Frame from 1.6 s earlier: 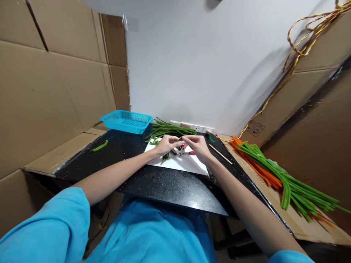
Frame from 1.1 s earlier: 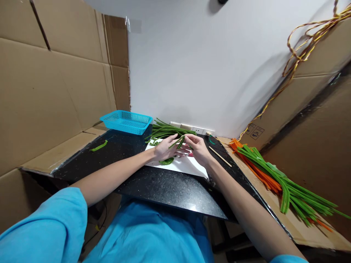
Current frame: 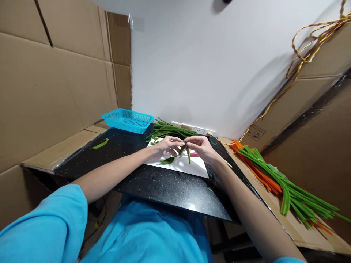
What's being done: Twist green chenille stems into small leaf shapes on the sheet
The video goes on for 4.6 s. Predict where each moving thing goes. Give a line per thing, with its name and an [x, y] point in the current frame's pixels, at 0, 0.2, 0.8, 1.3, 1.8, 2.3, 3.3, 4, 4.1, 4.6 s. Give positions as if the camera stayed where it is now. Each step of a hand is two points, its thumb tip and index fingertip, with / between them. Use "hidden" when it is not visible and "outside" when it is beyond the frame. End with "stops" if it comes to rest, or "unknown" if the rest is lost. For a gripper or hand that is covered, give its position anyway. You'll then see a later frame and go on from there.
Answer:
dark green chenille stem piece: [185, 148] [185, 149] [183, 152] [182, 153] [184, 148] [185, 149] [181, 145] [181, 144] [181, 142] [183, 138]
left hand: [186, 144]/[184, 145] [186, 146]/[186, 148] [187, 149]/[188, 150] [188, 148]/[188, 150] [188, 153]/[189, 154] [189, 155]/[187, 157] [182, 146]/[183, 145] [183, 145]/[184, 145] [183, 144]/[184, 143] [184, 142]/[182, 138]

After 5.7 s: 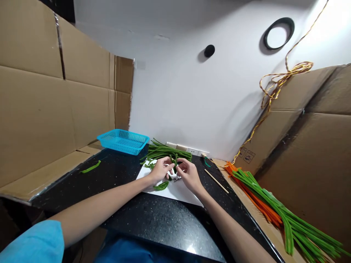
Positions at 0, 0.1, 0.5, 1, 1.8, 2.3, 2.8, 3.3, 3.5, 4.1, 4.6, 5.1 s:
left hand: [179, 164]/[174, 164] [180, 166]/[175, 167] [181, 167]/[174, 170] [178, 165]/[173, 166] [179, 169]/[175, 169] [181, 173]/[177, 171] [181, 175]/[178, 169] [180, 174]/[177, 168] [180, 171]/[176, 165] [180, 172]/[178, 168] [181, 172]/[179, 169] [179, 169]/[175, 166]
right hand: [176, 166]/[174, 162] [177, 165]/[175, 160] [178, 165]/[176, 159] [180, 166]/[175, 164] [173, 167]/[174, 164] [176, 164]/[176, 166] [179, 164]/[180, 165] [180, 163]/[181, 164] [179, 164]/[179, 167] [179, 164]/[182, 168] [179, 164]/[181, 166] [178, 162]/[178, 160]

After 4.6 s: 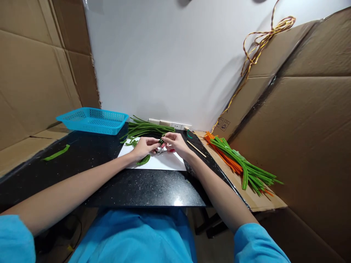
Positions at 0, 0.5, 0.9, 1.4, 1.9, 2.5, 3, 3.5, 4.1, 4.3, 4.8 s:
left hand: [164, 145]/[162, 144] [162, 143]/[158, 141] [162, 143]/[160, 143] [163, 145]/[162, 148] [164, 151]/[160, 154] [162, 143]/[162, 143] [163, 143]/[161, 148] [161, 139]/[158, 145] [162, 140]/[160, 146] [162, 141]/[161, 145] [159, 142]/[157, 145]
right hand: [161, 138]/[164, 140] [160, 136]/[161, 135] [161, 135]/[162, 139] [163, 135]/[162, 138] [162, 137]/[167, 143] [164, 137]/[168, 139] [162, 139]/[160, 136] [161, 138]/[162, 131] [160, 140]/[161, 139] [161, 142]/[161, 141] [161, 143]/[157, 146]

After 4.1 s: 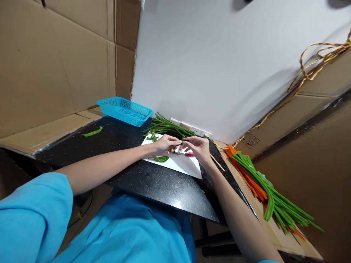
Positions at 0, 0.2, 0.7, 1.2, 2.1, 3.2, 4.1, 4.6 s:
left hand: [185, 143]/[181, 147] [184, 143]/[181, 147] [182, 143]/[179, 146] [183, 144]/[180, 148] [182, 145]/[183, 147] [185, 144]/[182, 147] [181, 141]/[180, 144] [180, 140]/[181, 140]
right hand: [183, 142]/[183, 141] [184, 144]/[183, 143] [184, 145]/[179, 147] [186, 144]/[182, 145] [183, 138]/[184, 143] [186, 144]/[181, 142] [185, 139]/[183, 142] [180, 142]/[180, 139]

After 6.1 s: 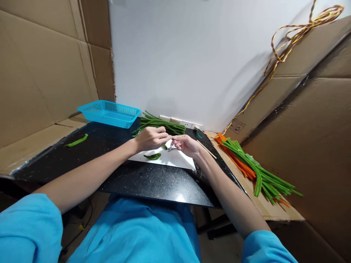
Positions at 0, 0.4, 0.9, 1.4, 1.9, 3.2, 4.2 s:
left hand: [169, 142]/[169, 143] [174, 134]/[171, 138] [167, 127]/[169, 133] [171, 136]/[171, 136] [169, 130]/[164, 134] [174, 142]/[172, 142] [169, 136]/[167, 139]
right hand: [171, 138]/[173, 140] [176, 130]/[176, 133] [173, 134]/[171, 134] [175, 136]/[172, 138] [169, 135]/[171, 138] [170, 136]/[174, 138] [173, 133]/[174, 140]

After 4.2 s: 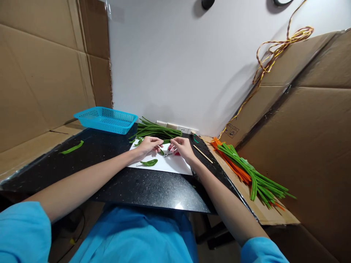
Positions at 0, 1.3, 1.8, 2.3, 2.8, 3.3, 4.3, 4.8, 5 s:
left hand: [166, 142]/[164, 144] [166, 144]/[164, 144] [167, 146]/[163, 148] [165, 140]/[163, 146] [168, 146]/[166, 146] [170, 149]/[168, 147] [169, 145]/[167, 144] [171, 146]/[167, 147] [172, 148]/[169, 149]
right hand: [169, 139]/[170, 145] [167, 140]/[170, 147] [164, 143]/[169, 147] [172, 137]/[175, 147] [173, 138]/[175, 149] [173, 142]/[174, 150] [171, 135]/[177, 146] [170, 135]/[175, 146] [173, 132]/[174, 145]

